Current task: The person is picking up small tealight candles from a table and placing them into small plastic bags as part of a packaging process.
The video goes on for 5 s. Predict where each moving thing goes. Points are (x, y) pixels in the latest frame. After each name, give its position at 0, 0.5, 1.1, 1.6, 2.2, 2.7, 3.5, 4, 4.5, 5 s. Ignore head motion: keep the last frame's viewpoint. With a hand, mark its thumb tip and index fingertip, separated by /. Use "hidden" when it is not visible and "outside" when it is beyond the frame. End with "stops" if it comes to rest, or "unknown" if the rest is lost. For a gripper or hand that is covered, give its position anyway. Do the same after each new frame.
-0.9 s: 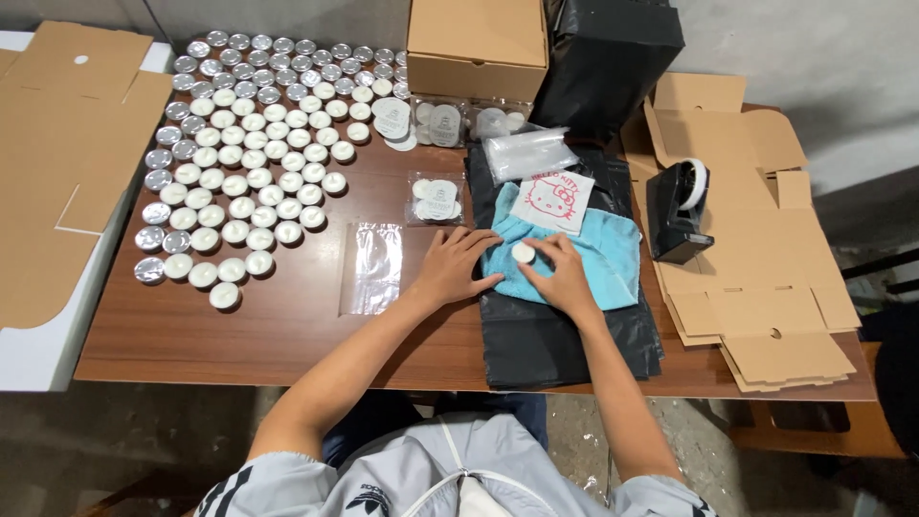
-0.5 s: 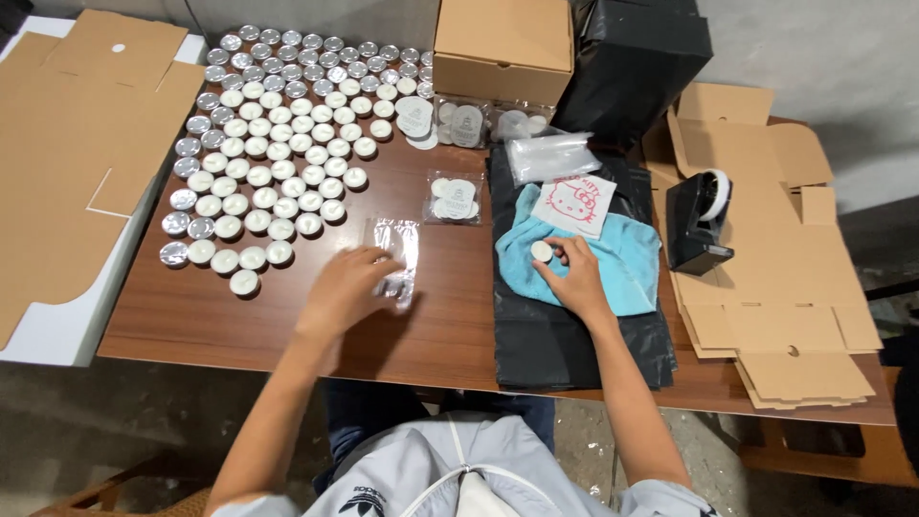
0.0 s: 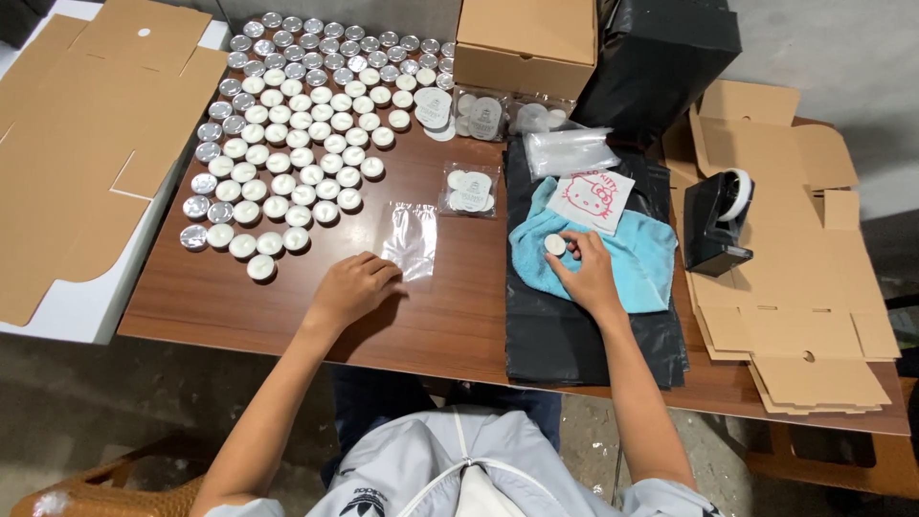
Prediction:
white tealight candle: (554, 244) (552, 249) (552, 246) (459, 277) (426, 267) (431, 254) (431, 248) (436, 239) (409, 216) (438, 243)
small clear plastic bag: (408, 240) (409, 231) (409, 226) (406, 215) (413, 216) (422, 216) (420, 217) (418, 222) (411, 230) (430, 260)
left hand: (401, 285)/(396, 275) (400, 257)/(392, 256) (397, 256)/(398, 249) (417, 255)/(420, 248) (418, 254)/(421, 246) (415, 258)/(416, 242) (413, 258)/(414, 244) (414, 265)/(420, 262) (414, 265)/(419, 265) (431, 303)/(429, 293)
right hand: (549, 255)/(564, 236) (547, 260)/(555, 239) (548, 256)/(555, 238) (460, 293)/(455, 266) (424, 280)/(428, 256) (429, 268)/(442, 248) (433, 267)/(443, 267) (441, 257)/(455, 262) (433, 271)/(443, 252) (426, 262)/(440, 263)

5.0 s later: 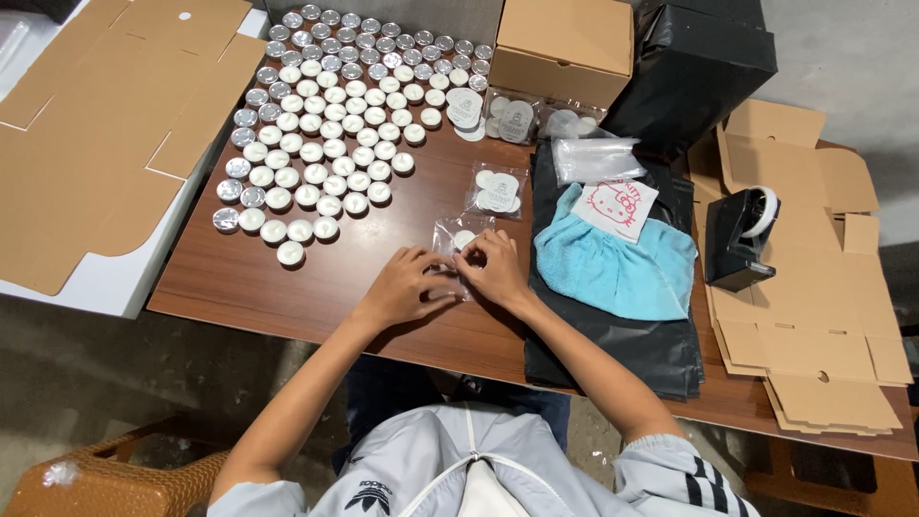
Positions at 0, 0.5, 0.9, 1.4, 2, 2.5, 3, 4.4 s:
white tealight candle: (464, 240) (473, 237) (475, 230) (452, 219) stops
small clear plastic bag: (457, 256) (459, 260) (460, 257) (428, 237) stops
white tealight candle: (379, 192) (379, 192) (379, 192) (389, 204) (477, 203) (558, 244) (569, 256) (576, 254)
left hand: (457, 298)/(455, 288) (453, 271)/(440, 230) (448, 269)/(437, 226) (387, 216)/(376, 203) (480, 217)/(473, 195) (551, 262)/(552, 218) (548, 263)/(550, 241) (549, 266)/(552, 241)
right hand: (453, 258)/(466, 260) (465, 250)/(479, 230) (475, 240)/(492, 220) (587, 241)/(603, 229) (611, 253)/(623, 240) (555, 263)/(562, 230) (561, 264)/(567, 244) (567, 264)/(574, 245)

